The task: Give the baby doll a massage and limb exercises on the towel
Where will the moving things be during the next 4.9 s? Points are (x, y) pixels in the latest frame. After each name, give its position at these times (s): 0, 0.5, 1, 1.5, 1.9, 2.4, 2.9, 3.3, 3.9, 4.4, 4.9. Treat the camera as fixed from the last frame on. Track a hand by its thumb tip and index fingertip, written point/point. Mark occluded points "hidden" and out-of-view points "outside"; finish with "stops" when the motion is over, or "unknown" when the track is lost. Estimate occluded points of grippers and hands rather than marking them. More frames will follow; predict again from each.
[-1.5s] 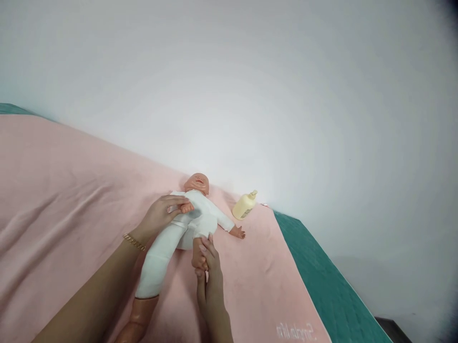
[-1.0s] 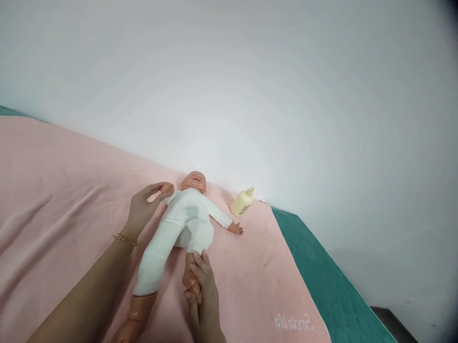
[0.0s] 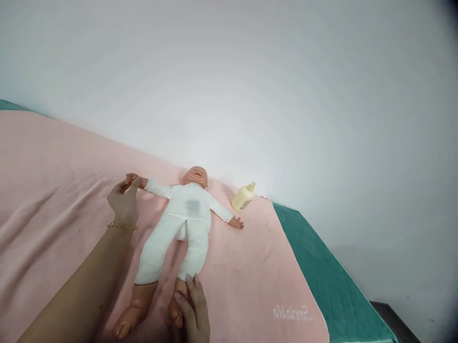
left hand: (138, 180)/(133, 179) (182, 200)/(181, 194) (183, 202)/(185, 196) (139, 181)/(138, 180) (135, 183)/(134, 183) (169, 189)/(164, 183) (183, 207)/(182, 202) (167, 187)/(162, 180) (133, 184)/(131, 185) (153, 181)/(148, 176) (187, 204)/(188, 200)
right hand: (173, 315)/(175, 296) (197, 268)/(200, 243) (195, 253)/(198, 231) (178, 313)/(182, 287) (185, 307)/(188, 285) (200, 288)/(204, 262) (202, 248)/(203, 230) (202, 270)/(201, 250) (187, 314)/(188, 294) (188, 303)/(191, 281) (200, 252)/(195, 230)

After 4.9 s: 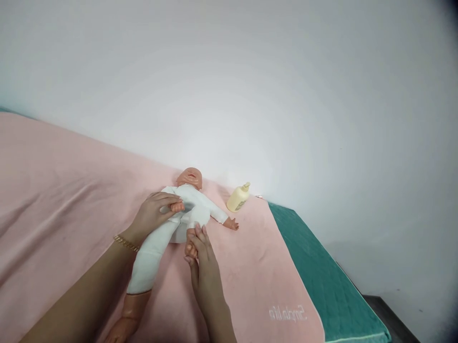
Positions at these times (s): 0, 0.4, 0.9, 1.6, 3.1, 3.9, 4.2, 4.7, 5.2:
left hand: (180, 207)/(182, 202) (171, 197)/(169, 191) (123, 186)/(124, 192) (161, 189)/(157, 185) (122, 188)/(121, 189) (173, 200)/(171, 194) (175, 207)/(175, 201) (150, 186)/(145, 182) unknown
right hand: (193, 256)/(188, 233) (190, 265)/(187, 242) (180, 320)/(181, 298) (190, 289)/(198, 262) (170, 330)/(172, 304) (198, 266)/(191, 258) (195, 248)/(192, 237) (188, 285)/(184, 278) (175, 320)/(170, 311)

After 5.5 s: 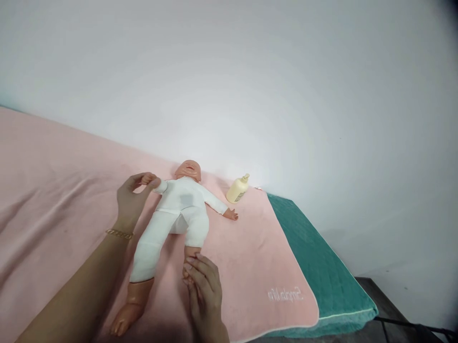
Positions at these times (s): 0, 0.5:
left hand: (156, 181)/(150, 177) (176, 201)/(178, 199)
right hand: (192, 278)/(185, 268) (195, 239)/(190, 229)

